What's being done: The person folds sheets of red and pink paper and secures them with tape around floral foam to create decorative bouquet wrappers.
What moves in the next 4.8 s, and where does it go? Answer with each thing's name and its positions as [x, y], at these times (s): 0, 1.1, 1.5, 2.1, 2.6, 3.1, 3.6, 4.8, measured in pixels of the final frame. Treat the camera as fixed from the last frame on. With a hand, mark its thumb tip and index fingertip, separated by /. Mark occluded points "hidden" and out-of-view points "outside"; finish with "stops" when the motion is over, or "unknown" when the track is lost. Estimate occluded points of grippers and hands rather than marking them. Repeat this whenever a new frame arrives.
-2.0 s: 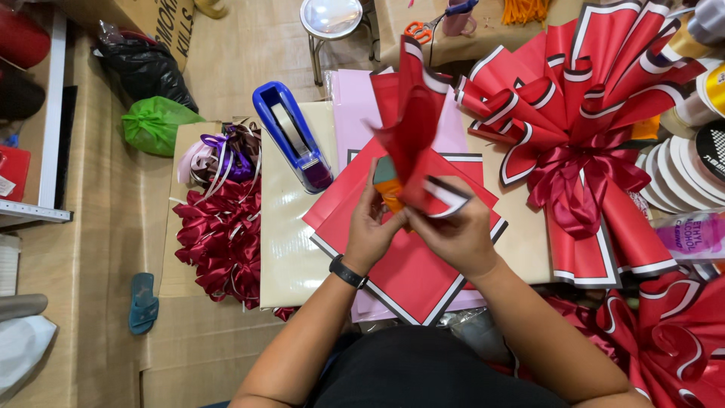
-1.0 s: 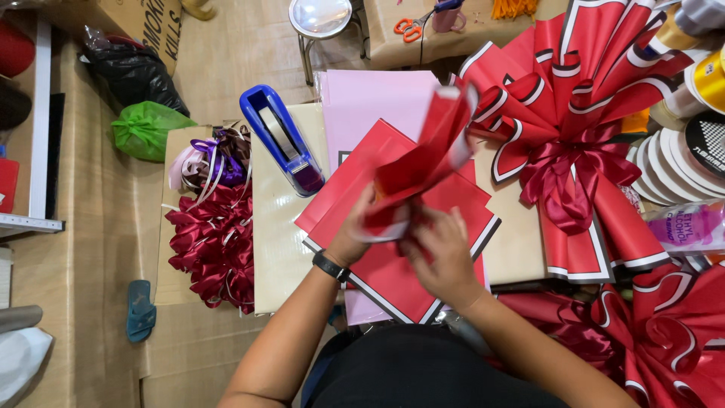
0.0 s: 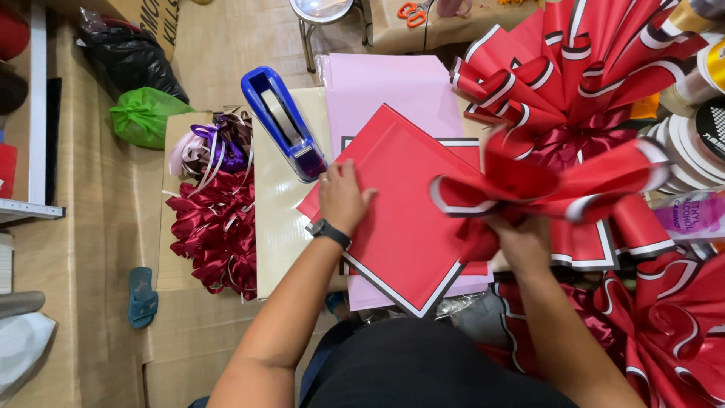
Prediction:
red paper bouquet wrapper around floral foam: [527, 198] [430, 204] [381, 247] [339, 206] [330, 220] [336, 214] [368, 202] [383, 219]
red paper sheet with black and white border: [408, 215] [405, 180] [409, 187] [437, 186] [414, 187] [414, 186] [452, 143] [448, 153]
left hand: [374, 193]/[349, 161] [425, 254]/[397, 210] [411, 235]/[394, 228] [390, 225]/[366, 215] [368, 236]/[358, 211] [370, 235]/[359, 217] [396, 227]/[384, 207] [409, 255]/[388, 227]
right hand: [482, 217]/[505, 193] [419, 231]/[448, 232] [470, 237]/[501, 215] [490, 186]/[500, 166] [399, 224]/[402, 208] [418, 219]/[435, 167] [413, 186]/[430, 178] [402, 240]/[400, 222]

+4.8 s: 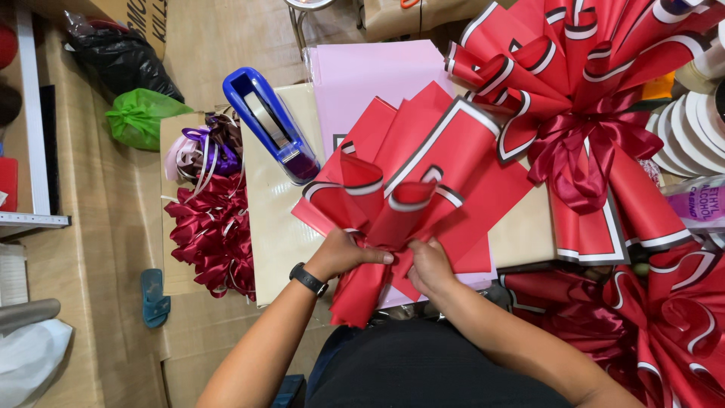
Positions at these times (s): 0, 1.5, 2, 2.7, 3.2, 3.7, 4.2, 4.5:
red paper bouquet wrapper around floral foam: [379, 221] [383, 234] [377, 265] [369, 265] [367, 250] [401, 227] [413, 229] [411, 231]
red paper sheet with black and white border: [442, 153] [450, 151] [459, 172] [444, 184] [444, 178] [434, 121] stops
left hand: [405, 262]/[384, 229] [424, 280]/[409, 225] [398, 290]/[401, 257] [387, 279]/[387, 251] [388, 277]/[386, 250] [427, 251]/[417, 234] [401, 261]/[393, 241] [402, 257]/[403, 239]
right hand: [401, 240]/[398, 221] [388, 276]/[390, 249] [405, 285]/[406, 255] [518, 154]/[532, 168] [543, 91]/[551, 70] [387, 262]/[390, 217] [396, 261]/[406, 214] [404, 264]/[410, 218]

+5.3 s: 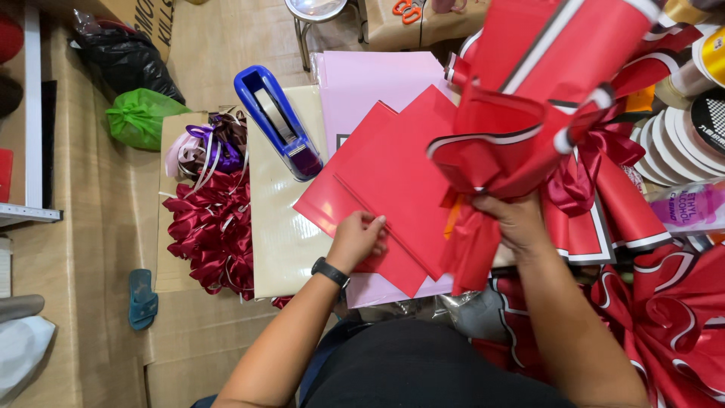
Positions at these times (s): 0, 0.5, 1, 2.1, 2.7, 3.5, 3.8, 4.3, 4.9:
red paper bouquet wrapper around floral foam: [504, 164] [528, 190] [525, 197] [512, 204] [511, 204] [524, 203] [531, 208] [528, 213] [471, 204]
red paper sheet with black and white border: [555, 57] [595, 83] [586, 82] [567, 96] [555, 94] [578, 94] [586, 97] [576, 103] [495, 107]
red paper sheet with black and white border: [406, 176] [421, 184] [409, 193] [394, 201] [397, 198] [406, 193] [403, 190] [393, 179] [383, 183]
left hand: [383, 217]/[373, 218] [385, 200]/[370, 195] [360, 191]/[341, 168] [356, 215]/[326, 196] [358, 214]/[351, 205] [354, 182]/[357, 187] [406, 199]/[407, 195] [411, 183]/[394, 166] [380, 205]/[345, 175]
right hand: [469, 204]/[491, 160] [498, 225]/[516, 186] [492, 232]/[510, 191] [491, 241]/[505, 203] [489, 240]/[499, 202] [503, 236]/[515, 195] [508, 245]/[521, 205] [504, 251]/[516, 209] [463, 235]/[466, 201]

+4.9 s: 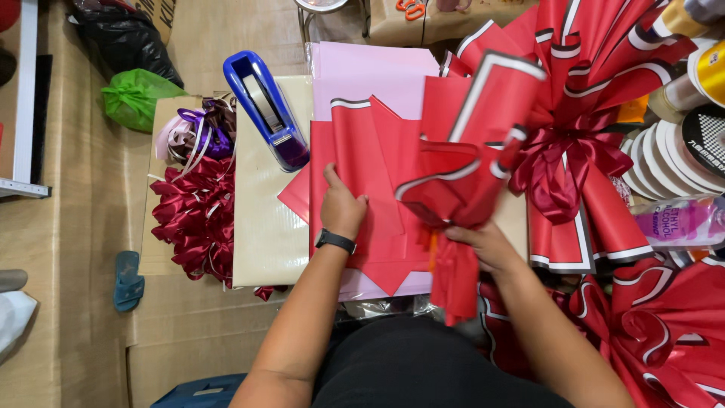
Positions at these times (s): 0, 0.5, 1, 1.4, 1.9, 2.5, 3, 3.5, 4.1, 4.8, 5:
red paper bouquet wrapper around floral foam: [455, 204] [402, 195] [401, 195] [398, 196] [402, 197] [409, 199] [407, 202] [388, 205] [386, 196] [378, 197] [380, 207]
red paper sheet with black and white border: [485, 108] [424, 115] [426, 113] [425, 113] [433, 111] [443, 123] [444, 121] [449, 104] [443, 92] [425, 91] [458, 106]
red paper sheet with black and white border: [365, 176] [342, 154] [342, 146] [341, 139] [344, 127] [366, 132] [365, 121] [330, 101] [328, 86] [325, 90] [366, 82]
left hand: [364, 199]/[331, 166] [360, 197]/[340, 192] [389, 215]/[378, 213] [397, 228]/[389, 216] [397, 224]/[397, 216] [396, 230]/[401, 219] [421, 220]/[417, 210] [418, 236]/[404, 206] [412, 217]/[405, 202] [415, 222]/[406, 206] [392, 242]/[402, 213]
right hand: [444, 234]/[450, 201] [392, 219]/[393, 209] [386, 218]/[391, 215] [383, 219]/[389, 214] [387, 219]/[391, 212] [388, 221]/[408, 216] [393, 228]/[412, 223] [402, 239]/[412, 225] [413, 238]/[417, 219] [409, 228]/[418, 212] [485, 170]/[484, 161]

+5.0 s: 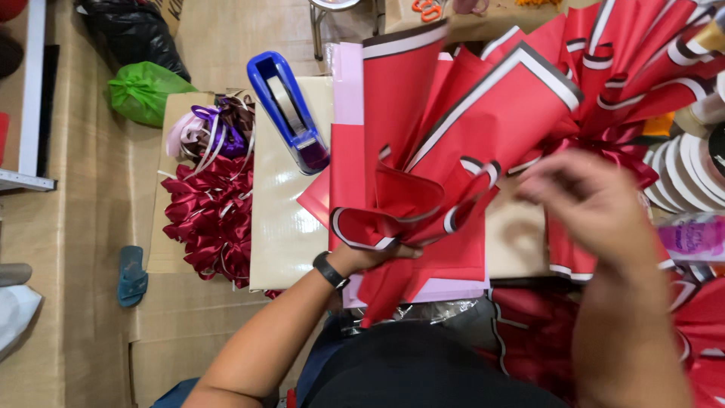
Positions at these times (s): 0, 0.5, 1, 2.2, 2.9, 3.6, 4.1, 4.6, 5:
red paper bouquet wrapper around floral foam: [408, 218] [418, 239] [406, 245] [395, 245] [381, 243] [381, 203] [391, 197] [424, 220] [435, 234]
red paper sheet with black and white border: [493, 119] [507, 192] [479, 170] [455, 180] [451, 167] [417, 88] [436, 101] [494, 120] [514, 133]
red paper sheet with black and white border: [399, 91] [399, 116] [395, 143] [387, 152] [364, 145] [306, 106] [339, 107] [404, 115] [420, 113]
left hand: [420, 253]/[429, 224] [402, 269]/[396, 252] [388, 269]/[400, 263] [382, 268]/[386, 259] [394, 278]/[393, 245] [417, 215]/[403, 193] [446, 232]/[414, 201] [422, 248]/[418, 243] [413, 232]/[404, 224]
right hand: [524, 187]/[523, 177] [413, 176]/[393, 164] [482, 55]/[473, 33] [416, 89]/[414, 87] [421, 103]/[422, 98] [407, 217]/[407, 206] [412, 227]/[411, 209] [480, 143]/[461, 145] [407, 211]/[400, 216]

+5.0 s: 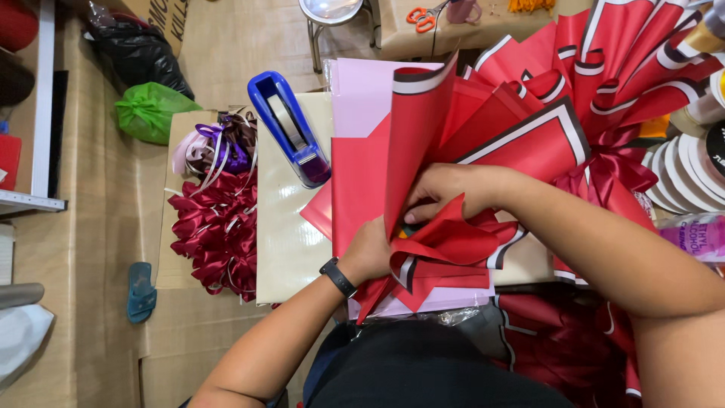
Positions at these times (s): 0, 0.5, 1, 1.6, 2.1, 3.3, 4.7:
red paper bouquet wrapper around floral foam: [436, 244] [438, 248] [391, 208] [397, 214] [385, 209] [397, 206] [423, 200]
red paper sheet with black and white border: [510, 142] [479, 142] [440, 114] [462, 119] [448, 125] [429, 119] [437, 112]
red paper sheet with black and white border: [417, 125] [392, 134] [339, 121] [358, 109] [358, 108] [341, 133] [351, 151]
left hand: [415, 242]/[406, 234] [422, 254]/[411, 239] [420, 247]/[408, 217] [438, 254]/[417, 216] [412, 252]/[402, 216] [441, 243]/[417, 218] [401, 222]/[411, 226]
right hand: [408, 223]/[401, 227] [412, 232]/[399, 224] [489, 174]/[487, 172] [417, 250]/[420, 243] [395, 249]/[397, 241] [454, 179]/[446, 177] [432, 212]/[443, 195]

